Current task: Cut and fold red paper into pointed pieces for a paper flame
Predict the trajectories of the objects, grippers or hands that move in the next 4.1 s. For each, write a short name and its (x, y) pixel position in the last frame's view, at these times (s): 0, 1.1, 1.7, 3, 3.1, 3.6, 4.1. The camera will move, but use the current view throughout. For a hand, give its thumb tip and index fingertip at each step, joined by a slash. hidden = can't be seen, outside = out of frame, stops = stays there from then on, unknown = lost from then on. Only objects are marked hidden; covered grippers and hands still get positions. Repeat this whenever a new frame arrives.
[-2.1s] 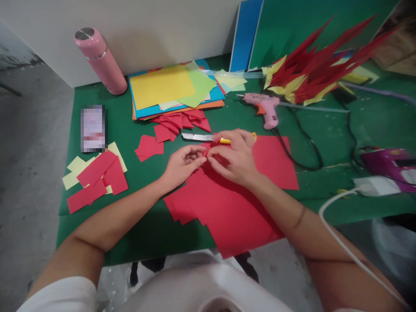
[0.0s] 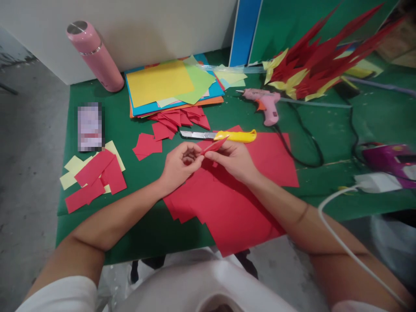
left hand: (204, 157)/(199, 153) (203, 158)/(199, 152) (201, 156)/(198, 150) (205, 155)/(196, 148) (205, 154)/(194, 149) (206, 153)/(190, 145) (205, 154)/(192, 144)
right hand: (203, 153)/(205, 155) (202, 154)/(203, 155) (203, 154)/(202, 155) (207, 146)/(208, 153) stops

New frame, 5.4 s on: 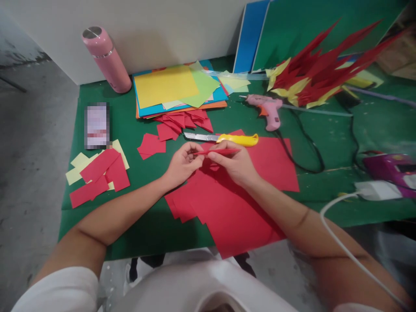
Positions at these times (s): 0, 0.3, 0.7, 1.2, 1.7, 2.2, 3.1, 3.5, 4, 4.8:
small pointed folded red paper piece: (216, 153) (217, 153) (215, 154) (216, 153) (216, 153) (217, 149) (210, 151) (204, 155) (200, 156) (208, 163)
left hand: (209, 157)/(199, 152) (210, 156)/(199, 155) (207, 156)/(197, 154) (204, 153)/(198, 155) (204, 150)/(196, 152) (206, 150)/(199, 153) (207, 149)/(197, 153) (201, 145)/(191, 148) (201, 147)/(188, 144) (208, 158)/(211, 150)
right hand: (206, 154)/(214, 156) (207, 154)/(215, 156) (207, 155)/(214, 157) (208, 154)/(215, 157) (208, 153)/(216, 156) (213, 150)/(217, 155) (215, 146)/(214, 155) (205, 157)/(204, 149) (208, 154)/(207, 156) (209, 154)/(212, 159)

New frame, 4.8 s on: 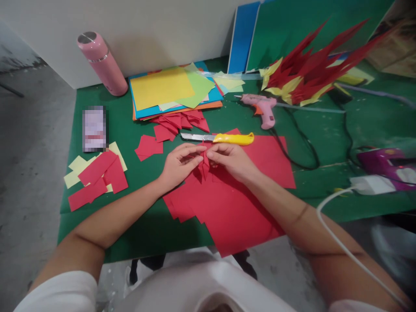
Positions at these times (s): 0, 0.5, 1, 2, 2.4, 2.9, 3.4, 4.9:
small pointed folded red paper piece: (205, 163) (203, 164) (204, 166) (203, 159) (201, 158) (199, 155) (198, 152) (218, 114)
left hand: (204, 157)/(207, 149) (203, 159)/(208, 151) (206, 162)/(210, 152) (205, 157)/(208, 147) (202, 154)/(202, 142) (198, 151)/(196, 135) (200, 152)/(193, 132) (218, 195)/(223, 170)
right hand: (205, 153)/(209, 159) (204, 157)/(207, 161) (202, 157)/(210, 160) (200, 159)/(207, 162) (200, 157)/(206, 163) (203, 154)/(205, 161) (196, 162)/(206, 163) (223, 123)/(219, 120)

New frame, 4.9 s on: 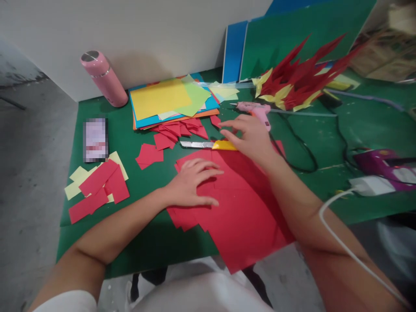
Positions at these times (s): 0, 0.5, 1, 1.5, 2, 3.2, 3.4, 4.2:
rectangular red paper strip: (187, 213) (187, 213) (191, 210) (191, 203) (208, 160) (204, 166) (201, 164) (199, 162)
left hand: (220, 202)/(224, 176) (205, 173)/(208, 170) (188, 151)/(181, 147) (190, 150)/(183, 146) (198, 163)/(203, 161) (198, 165)/(194, 168) (192, 159)/(188, 157) (197, 167)/(191, 169)
right hand: (221, 130)/(217, 127) (215, 179)/(209, 169) (208, 209)/(189, 189) (201, 199)/(191, 188) (209, 162)/(212, 140) (208, 160)/(207, 158) (205, 172)/(201, 159) (199, 164)/(209, 167)

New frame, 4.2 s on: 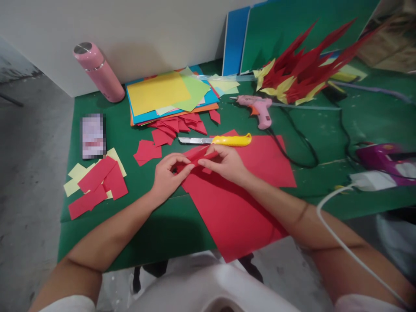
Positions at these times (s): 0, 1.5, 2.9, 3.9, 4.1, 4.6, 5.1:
right hand: (197, 161)/(207, 163) (202, 154)/(205, 142) (201, 162)/(199, 164) (201, 163)/(196, 167) (200, 165)/(195, 167) (201, 173)/(195, 173) (209, 159)/(203, 163)

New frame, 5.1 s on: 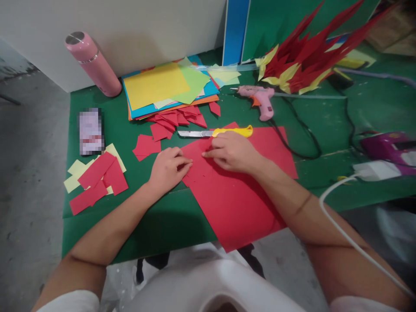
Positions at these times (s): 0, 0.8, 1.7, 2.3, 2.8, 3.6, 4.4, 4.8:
left hand: (191, 161)/(191, 162) (190, 162)/(190, 152) (185, 157)/(189, 152) (186, 159)/(191, 158) (186, 163)/(191, 159) (187, 165)/(192, 158) (186, 166)/(192, 159) (185, 166)/(197, 161)
right hand: (209, 153)/(203, 157) (197, 166)/(188, 151) (197, 158)/(194, 161) (193, 167)/(195, 169) (192, 164)/(198, 167) (193, 166)/(195, 168) (198, 172)/(197, 173) (200, 157)/(196, 154)

